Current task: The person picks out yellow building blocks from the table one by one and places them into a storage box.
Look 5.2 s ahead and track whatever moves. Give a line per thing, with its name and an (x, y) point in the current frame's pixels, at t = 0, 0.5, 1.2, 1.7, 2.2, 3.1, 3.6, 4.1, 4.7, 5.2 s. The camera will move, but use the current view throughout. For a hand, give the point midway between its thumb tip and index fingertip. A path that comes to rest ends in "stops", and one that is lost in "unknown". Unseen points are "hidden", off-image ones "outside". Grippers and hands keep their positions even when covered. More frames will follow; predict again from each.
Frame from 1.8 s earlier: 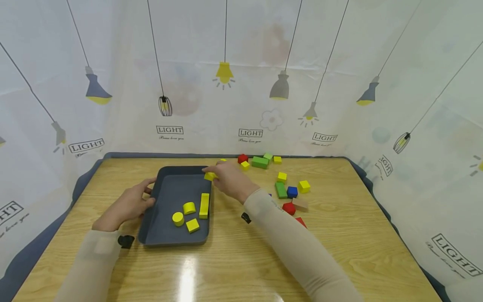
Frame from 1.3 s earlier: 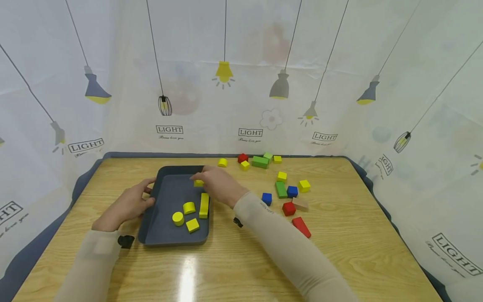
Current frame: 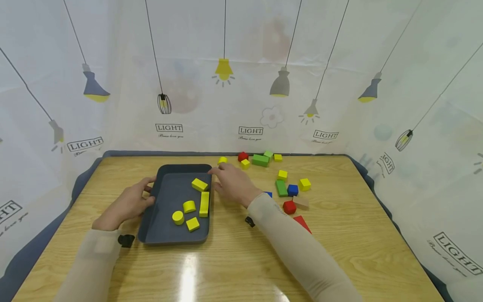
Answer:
yellow square block: (305, 184) (305, 184) (305, 184) (305, 184) (305, 184) (305, 183) (304, 179) (294, 178) (266, 184) (236, 196)
right hand: (215, 178) (235, 174) (263, 173) (282, 174) (295, 176) (298, 180) (296, 177) (286, 175) (260, 183) (231, 195)

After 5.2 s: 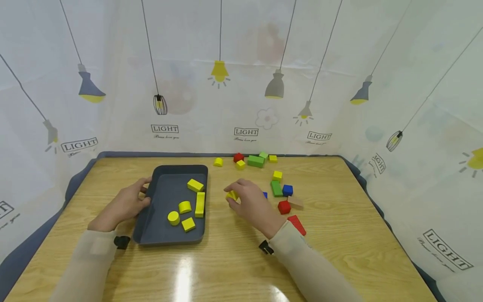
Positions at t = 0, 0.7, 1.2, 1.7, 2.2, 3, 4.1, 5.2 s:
yellow square block: (232, 195) (199, 221) (194, 230) stops
right hand: (227, 195) (195, 221) (190, 227) (193, 221) (205, 208) (226, 186) (266, 170) (271, 175)

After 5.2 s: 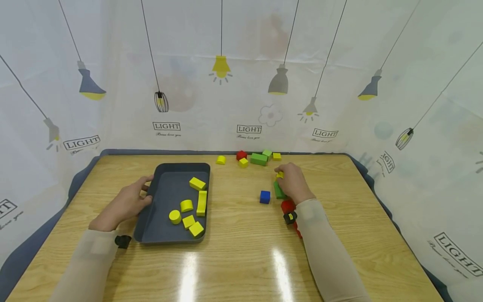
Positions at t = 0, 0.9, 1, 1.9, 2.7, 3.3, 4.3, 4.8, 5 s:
yellow cube: (280, 174) (277, 170) (276, 170) (258, 174) (223, 178) (194, 179) (191, 191) stops
right hand: (275, 173) (271, 168) (269, 168) (253, 172) (220, 177) (196, 179) (188, 184) (201, 169) (206, 167)

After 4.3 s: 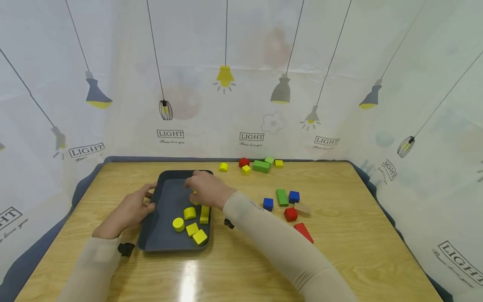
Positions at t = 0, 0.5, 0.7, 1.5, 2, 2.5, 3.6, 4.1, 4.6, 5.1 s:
yellow half-cylinder block: (223, 167) (223, 167) (223, 167) (223, 167) (220, 168) hidden (213, 171) (202, 175) (204, 180) (205, 184)
right hand: (192, 190) (204, 176) (209, 173) (220, 168) (222, 173) (225, 177) (214, 172) (203, 175) (203, 176) (210, 173)

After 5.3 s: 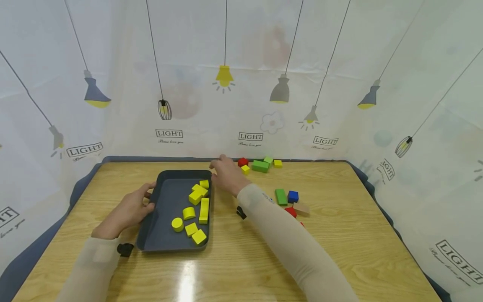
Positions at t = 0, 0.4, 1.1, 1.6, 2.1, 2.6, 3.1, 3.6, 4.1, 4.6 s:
yellow cube: (245, 169) (245, 169) hidden hidden hidden (237, 174) (230, 171) (217, 168) (200, 175) (185, 186)
right hand: (213, 171) (220, 170) (238, 170) (244, 170) (241, 173) (238, 174) (231, 169) (217, 168) (202, 173) (187, 185)

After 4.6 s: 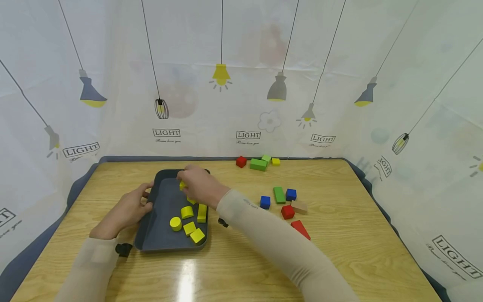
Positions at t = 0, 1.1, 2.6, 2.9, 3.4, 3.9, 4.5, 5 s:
yellow cube: (183, 185) (181, 196) stops
right hand: (184, 184) (185, 185) (247, 166) (257, 164) (268, 162) (272, 164) (272, 166) (275, 170)

